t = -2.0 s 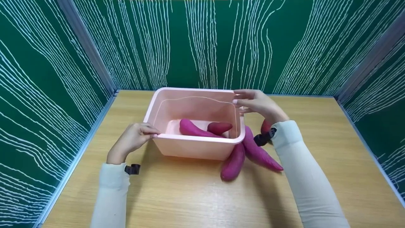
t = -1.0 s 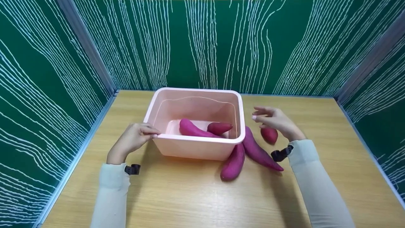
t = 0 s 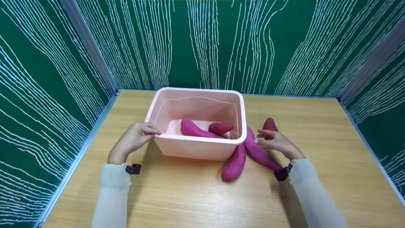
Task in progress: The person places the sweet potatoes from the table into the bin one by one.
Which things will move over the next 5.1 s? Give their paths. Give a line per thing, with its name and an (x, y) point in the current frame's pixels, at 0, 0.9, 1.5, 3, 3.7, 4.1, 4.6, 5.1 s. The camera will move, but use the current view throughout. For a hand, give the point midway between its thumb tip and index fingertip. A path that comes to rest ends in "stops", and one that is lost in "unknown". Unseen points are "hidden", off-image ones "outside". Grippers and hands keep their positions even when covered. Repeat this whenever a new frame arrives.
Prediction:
long curved pink-purple sweet potato: (259, 153) (259, 153) (259, 153) (258, 153) (259, 152) (258, 152) (259, 148) (260, 144)
right hand: (265, 135) (265, 144) (263, 148) (263, 149) (264, 148) (264, 148) (267, 145) (268, 140)

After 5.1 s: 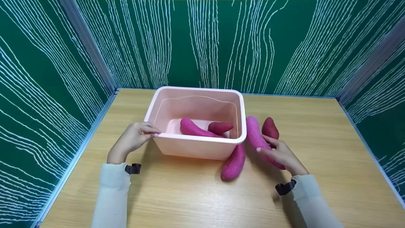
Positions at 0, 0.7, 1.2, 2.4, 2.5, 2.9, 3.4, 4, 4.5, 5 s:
long curved pink-purple sweet potato: (259, 143) (261, 135) (262, 129) (259, 116) (257, 115) (253, 112) (247, 110) (238, 107) (228, 105) (220, 104)
right hand: (267, 140) (270, 132) (273, 127) (267, 113) (266, 113) (262, 110) (256, 108) (247, 106) (236, 104) (228, 103)

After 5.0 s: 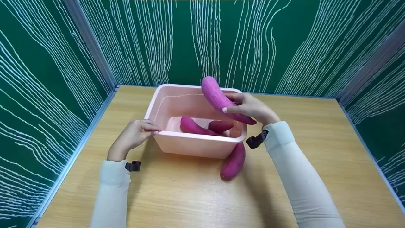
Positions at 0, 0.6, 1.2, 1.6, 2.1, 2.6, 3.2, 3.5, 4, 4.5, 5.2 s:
long curved pink-purple sweet potato: (221, 102) (213, 103) (210, 104) (198, 128) stops
right hand: (229, 102) (220, 102) (217, 103) (217, 104) (218, 105) (225, 103) (243, 102) (252, 104) (258, 113) (256, 127) (252, 141)

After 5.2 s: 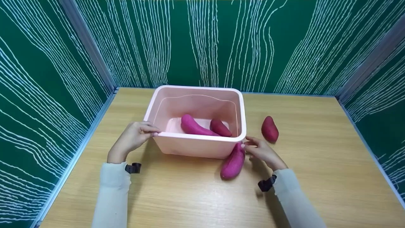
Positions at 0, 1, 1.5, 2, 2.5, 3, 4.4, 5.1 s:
long magenta sweet potato with a pointed tip: (236, 155) (236, 155) (236, 155) (237, 156) (237, 155) (237, 155) (243, 152) (250, 145)
right hand: (252, 140) (247, 145) (247, 145) (248, 146) (249, 146) (249, 146) (255, 144) (262, 140)

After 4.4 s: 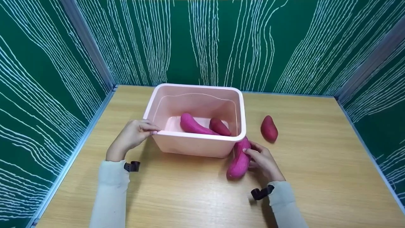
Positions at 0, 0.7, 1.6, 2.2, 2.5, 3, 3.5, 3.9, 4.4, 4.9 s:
long magenta sweet potato with a pointed tip: (242, 151) (250, 145) (254, 136) (257, 130) (258, 127) (260, 122) (261, 117) (260, 111) (255, 106) (248, 104)
right hand: (254, 144) (261, 139) (266, 128) (268, 123) (269, 121) (271, 116) (272, 110) (270, 104) (265, 99) (256, 96)

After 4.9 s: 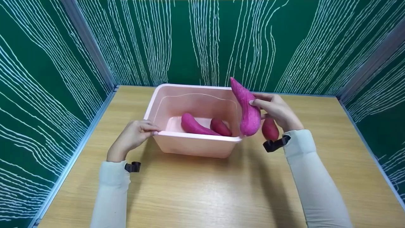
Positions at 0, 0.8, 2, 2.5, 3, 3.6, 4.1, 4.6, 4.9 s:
long magenta sweet potato with a pointed tip: (249, 104) (238, 102) (224, 106) (220, 107) (219, 107) (211, 124) stops
right hand: (257, 97) (245, 96) (229, 98) (226, 98) (225, 98) (226, 99) (226, 99) (233, 98) (240, 97)

